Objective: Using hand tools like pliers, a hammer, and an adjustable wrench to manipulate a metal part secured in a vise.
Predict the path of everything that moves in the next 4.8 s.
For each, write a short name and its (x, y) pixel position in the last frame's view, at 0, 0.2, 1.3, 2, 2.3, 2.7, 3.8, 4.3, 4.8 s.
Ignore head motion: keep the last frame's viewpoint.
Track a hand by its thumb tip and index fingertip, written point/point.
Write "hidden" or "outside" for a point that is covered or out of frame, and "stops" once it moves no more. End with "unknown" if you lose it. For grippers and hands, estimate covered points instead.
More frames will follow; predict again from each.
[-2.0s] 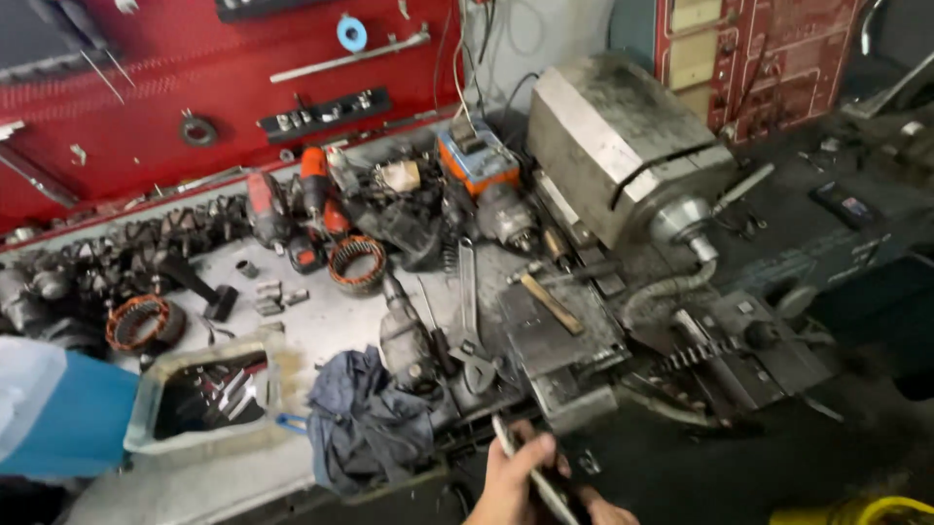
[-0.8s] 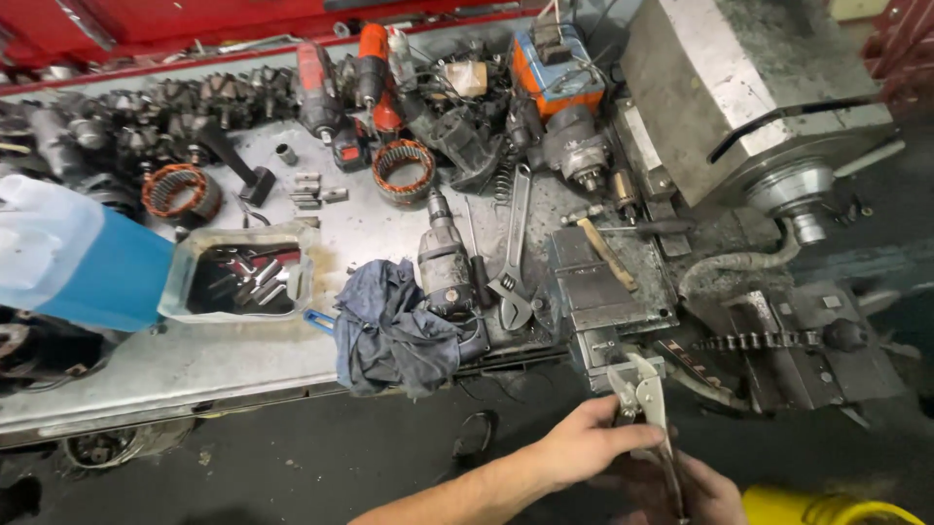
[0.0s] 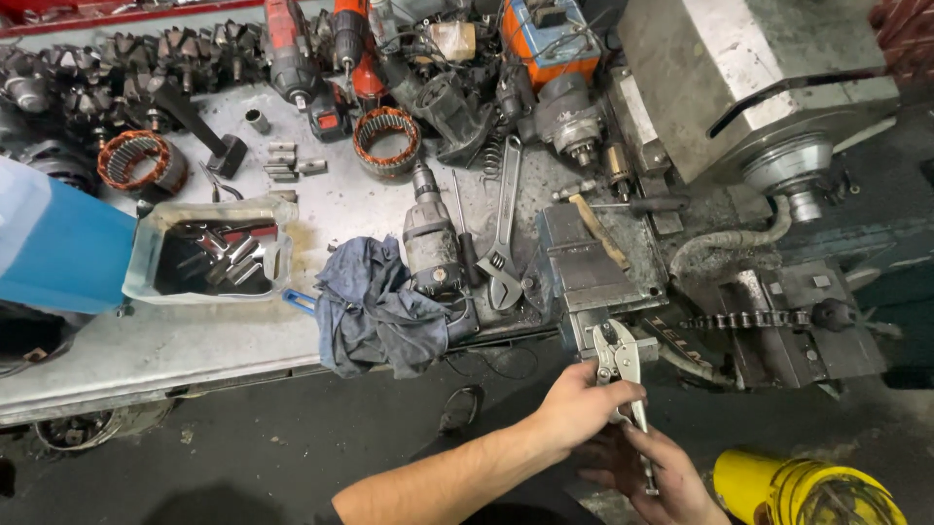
left hand: (635, 391)/(634, 383) (631, 389)/(630, 380) (630, 380)/(624, 374) (625, 365)/(629, 363) (631, 370)/(628, 362) (627, 373)/(626, 368) (650, 375)/(653, 378) (642, 367)/(642, 380) (643, 397)/(655, 417)
right hand: (633, 427)/(602, 416) (628, 426)/(598, 414) (617, 424)/(593, 420) (618, 421)/(599, 423) (621, 418)/(603, 416) (621, 416)/(607, 422) (617, 427)/(589, 431) (615, 442)/(606, 448) (615, 447)/(608, 451)

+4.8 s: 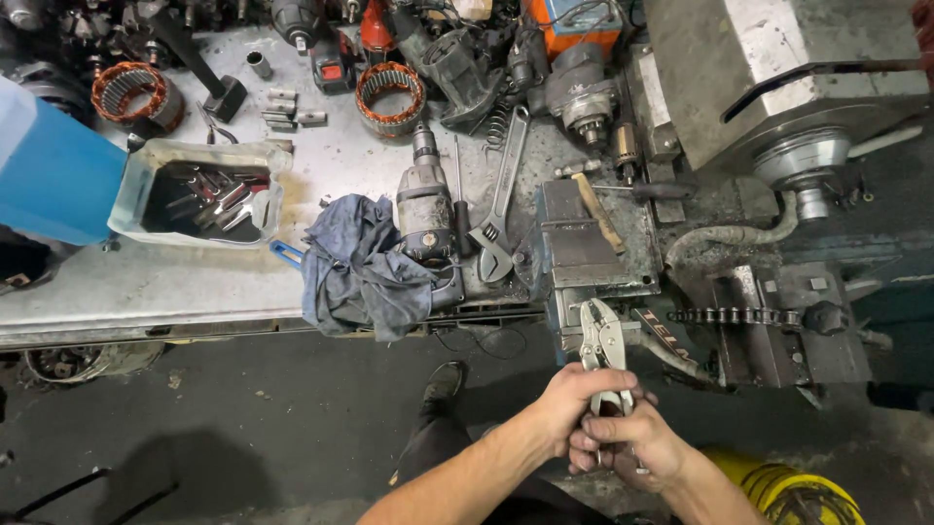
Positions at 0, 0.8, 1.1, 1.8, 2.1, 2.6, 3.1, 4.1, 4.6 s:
silver locking pliers: (607, 378) (612, 377) (599, 375) (567, 362) (552, 360) (542, 353) (533, 345) (541, 342) (544, 328)
left hand: (627, 373)/(637, 395) (626, 368)/(659, 391) (643, 387)/(632, 402) (602, 397)/(591, 403) (575, 396)/(560, 398) (554, 394)/(538, 394) (538, 389)/(523, 388) (496, 413)/(504, 335) (511, 370)/(517, 313)
right hand: (594, 420)/(586, 425) (606, 397)/(608, 422) (574, 426)/(575, 427) (526, 405)/(539, 408) (496, 388)/(508, 390) (484, 373)/(501, 379) (476, 352)/(492, 359) (527, 340)/(511, 333) (548, 302)/(535, 316)

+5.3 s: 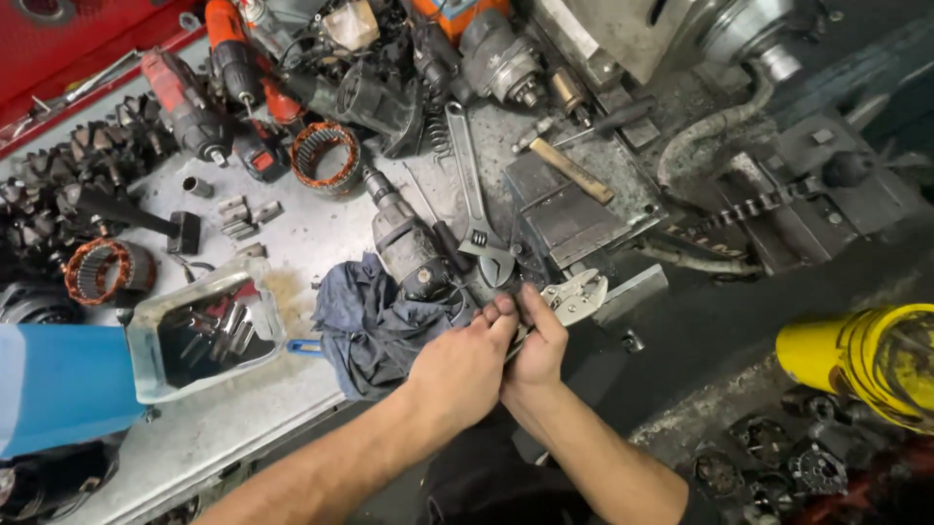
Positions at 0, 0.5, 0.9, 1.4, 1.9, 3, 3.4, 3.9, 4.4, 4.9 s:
silver locking pliers: (528, 321) (535, 322) (535, 313) (530, 305) (525, 275) (514, 234) (536, 209) (530, 216) (545, 222) (551, 206)
left hand: (490, 359)/(499, 312) (517, 384)/(507, 319) (509, 349)/(503, 329) (496, 325)/(492, 296) (485, 284)/(484, 269) (498, 228)/(507, 215) (523, 189)/(530, 181) (497, 198)/(515, 169) (529, 181)/(531, 166) (533, 162)/(548, 140)
right hand: (530, 287)/(519, 308) (546, 289)/(529, 306) (542, 274)/(524, 281) (528, 273)/(532, 294) (526, 244)/(529, 259) (531, 274)/(528, 247) (529, 237)/(535, 217) (541, 228)/(518, 226) (561, 252)/(545, 232) (583, 246)/(551, 225)

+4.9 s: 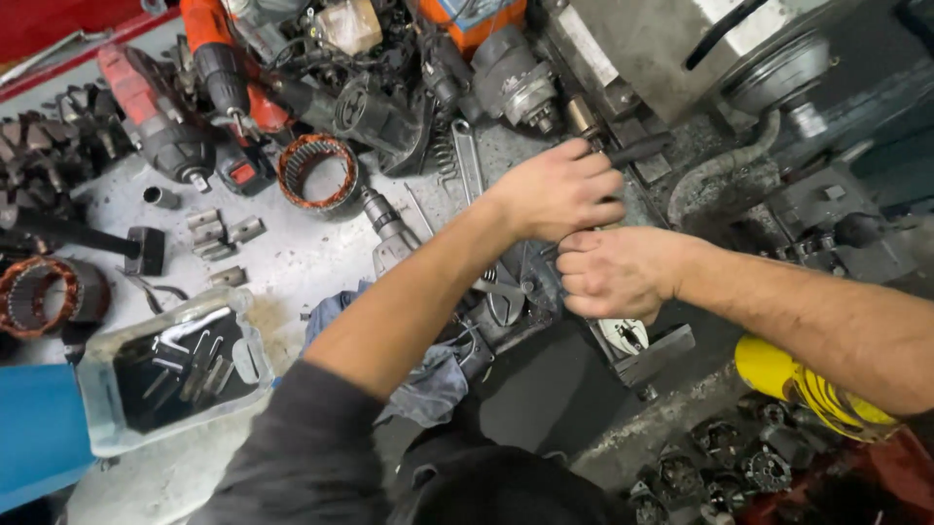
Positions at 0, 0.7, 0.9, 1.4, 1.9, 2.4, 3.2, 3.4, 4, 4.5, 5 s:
silver locking pliers: (601, 277) (609, 287) (615, 285) (622, 282) (646, 279) (668, 280) (681, 307) (682, 314) (689, 318) (693, 331) (691, 320)
left hand: (585, 231)/(604, 212) (658, 315)/(533, 254) (663, 311)/(535, 244) (672, 307)/(561, 224) (677, 317)/(618, 202) (685, 327)/(660, 205) (665, 350)/(709, 252) (663, 356)/(719, 264) (672, 346)/(712, 260) (739, 333)/(748, 271) (713, 312)/(703, 291)
right hand: (630, 318)/(600, 296) (590, 277)/(571, 269) (600, 270)/(594, 255) (639, 264)/(621, 249) (660, 267)/(656, 247) (681, 265)/(688, 251) (690, 308)/(706, 285) (695, 317)/(712, 297) (698, 307)/(717, 288) (728, 329)/(697, 296) (735, 337)/(728, 305)

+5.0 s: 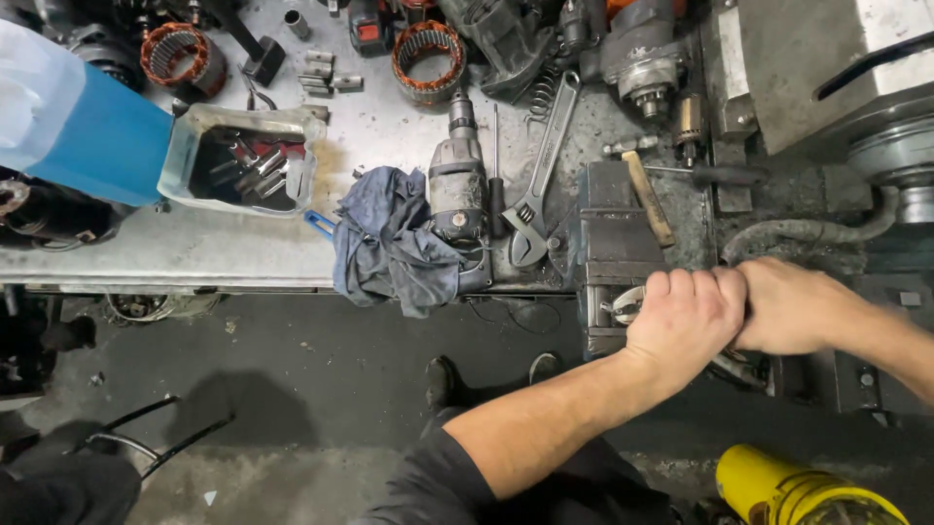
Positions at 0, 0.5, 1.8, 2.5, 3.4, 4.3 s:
silver locking pliers: (692, 306) (686, 332) (618, 372) (560, 340) (609, 424) (645, 387)
left hand: (715, 299)/(714, 274) (718, 329)/(715, 321) (630, 377)/(631, 367) (579, 341)/(575, 360) (628, 423)/(618, 424) (649, 364)/(657, 369)
right hand: (728, 344)/(739, 318) (712, 370)/(745, 352) (612, 381)/(605, 409) (547, 345)/(526, 334) (607, 456)/(621, 473) (648, 422)/(619, 412)

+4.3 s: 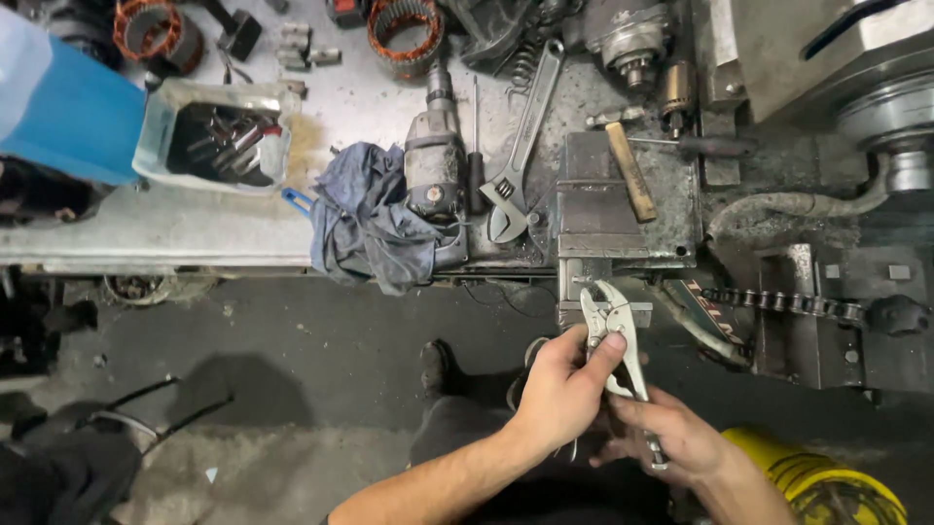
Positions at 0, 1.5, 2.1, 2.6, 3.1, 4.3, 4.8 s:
silver locking pliers: (617, 365) (623, 368) (617, 362) (567, 363) (516, 336) (518, 239) (563, 206)
left hand: (617, 339)/(627, 345) (666, 362)/(671, 366) (666, 372)/(660, 380) (612, 381)/(589, 395) (537, 370)/(518, 366) (488, 243)/(513, 225) (554, 185)/(572, 189)
right hand: (623, 401)/(596, 392) (612, 417)/(605, 425) (609, 427)/(631, 438) (527, 427)/(540, 423) (449, 347)/(462, 361) (636, 372)/(638, 357) (661, 281)/(641, 244)

